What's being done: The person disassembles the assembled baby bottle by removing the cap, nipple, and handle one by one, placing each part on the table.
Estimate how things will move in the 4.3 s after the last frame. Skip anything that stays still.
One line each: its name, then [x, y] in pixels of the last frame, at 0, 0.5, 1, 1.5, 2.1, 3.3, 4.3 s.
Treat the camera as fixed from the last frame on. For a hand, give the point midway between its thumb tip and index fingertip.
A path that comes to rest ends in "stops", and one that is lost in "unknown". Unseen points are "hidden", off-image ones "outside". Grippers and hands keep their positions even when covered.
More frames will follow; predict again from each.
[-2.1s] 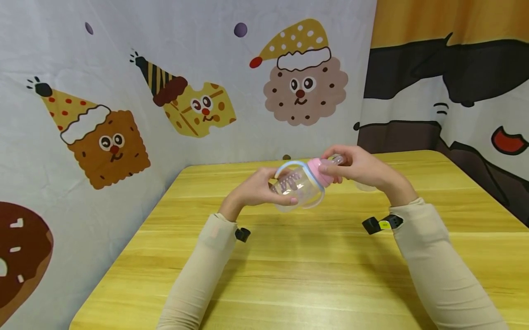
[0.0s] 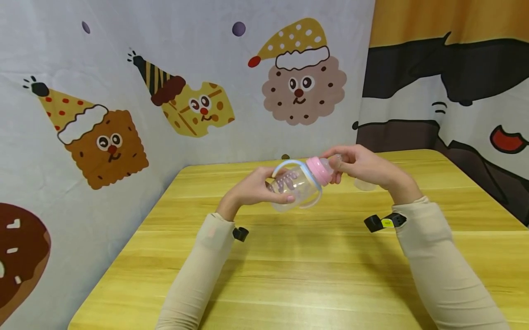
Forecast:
pink nipple collar with weighted straw: [321, 170] [320, 169] [320, 169] [320, 169] [322, 170] [322, 165] [328, 161]

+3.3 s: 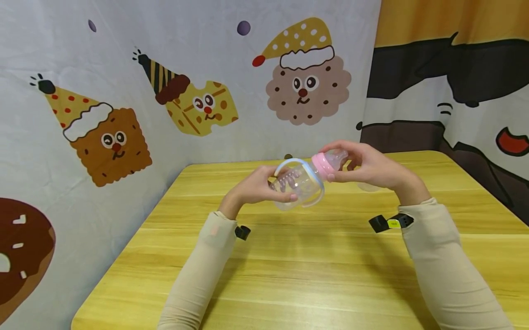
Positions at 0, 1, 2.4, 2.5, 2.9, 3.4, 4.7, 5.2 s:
pink nipple collar with weighted straw: [326, 165] [332, 161] [343, 150] [343, 149] [345, 144] [349, 137] [361, 126] [361, 127]
right hand: [328, 165] [335, 161] [346, 154] [346, 152] [348, 144] [352, 136] [363, 128] [363, 128]

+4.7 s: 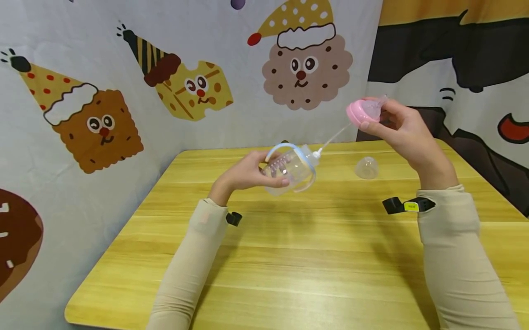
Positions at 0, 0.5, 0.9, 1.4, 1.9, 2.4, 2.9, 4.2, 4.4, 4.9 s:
clear baby bottle body: [287, 169] [288, 168] [288, 168] [288, 168] [288, 167] [287, 167] [287, 166] [286, 165] [281, 162] [274, 161]
pink nipple collar with weighted straw: [363, 113] [363, 114] [362, 117] [361, 121] [352, 135] [350, 143] [349, 149] [344, 167] [344, 163] [344, 158]
blue and white handle ring: [303, 158] [303, 156] [303, 157] [303, 157] [302, 157] [302, 156] [301, 155] [300, 154] [294, 151] [289, 148]
left hand: [288, 175] [288, 173] [288, 173] [287, 173] [287, 172] [287, 172] [286, 171] [284, 171] [280, 169] [275, 167]
right hand: [366, 115] [365, 115] [365, 119] [362, 123] [355, 135] [353, 143] [351, 150] [348, 167] [346, 166] [348, 159]

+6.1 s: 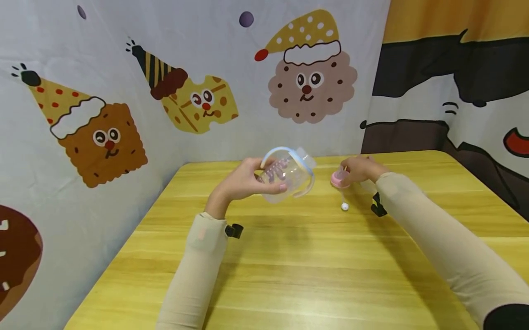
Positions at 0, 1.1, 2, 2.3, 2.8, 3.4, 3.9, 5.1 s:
clear baby bottle body: [283, 173] [287, 172] [287, 170] [287, 169] [283, 169] [278, 173] [282, 169] [282, 162]
blue and white handle ring: [299, 160] [302, 161] [300, 157] [299, 156] [294, 155] [292, 157] [295, 153] [291, 146]
left hand: [284, 181] [289, 177] [287, 176] [286, 176] [283, 177] [281, 180] [283, 176] [283, 167]
right hand: [344, 176] [346, 178] [343, 175] [343, 176] [344, 183] [336, 169] [330, 160] [299, 177]

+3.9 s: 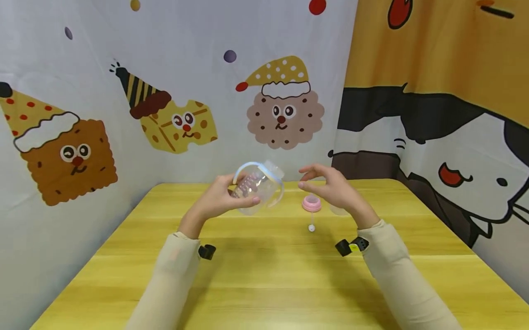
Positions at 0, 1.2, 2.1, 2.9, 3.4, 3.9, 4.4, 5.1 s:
clear baby bottle body: [257, 187] [257, 181] [261, 179] [258, 182] [256, 180] stops
blue and white handle ring: [269, 173] [267, 165] [276, 150] [287, 143] [286, 147] [287, 159] [286, 176] [282, 190]
left hand: [258, 193] [258, 185] [258, 186] [258, 186] [256, 184] stops
right hand: [300, 181] [272, 195] [281, 186] [290, 176] [293, 177] [296, 183] [297, 197] [295, 204]

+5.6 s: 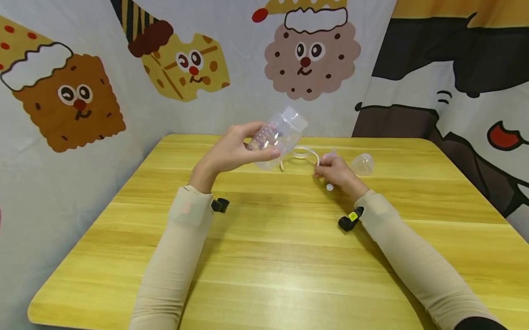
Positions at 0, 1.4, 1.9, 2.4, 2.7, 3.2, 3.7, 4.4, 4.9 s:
clear baby bottle body: [278, 136] [275, 130] [264, 120] [249, 115] [256, 119] [264, 130] [265, 134] [264, 145] [267, 149]
left hand: [278, 142] [275, 137] [267, 126] [255, 121] [260, 124] [267, 134] [267, 138] [264, 143] [272, 148]
right hand: [316, 169] [325, 159] [327, 154] [337, 146] [342, 140] [345, 137] [344, 136] [344, 133] [348, 131]

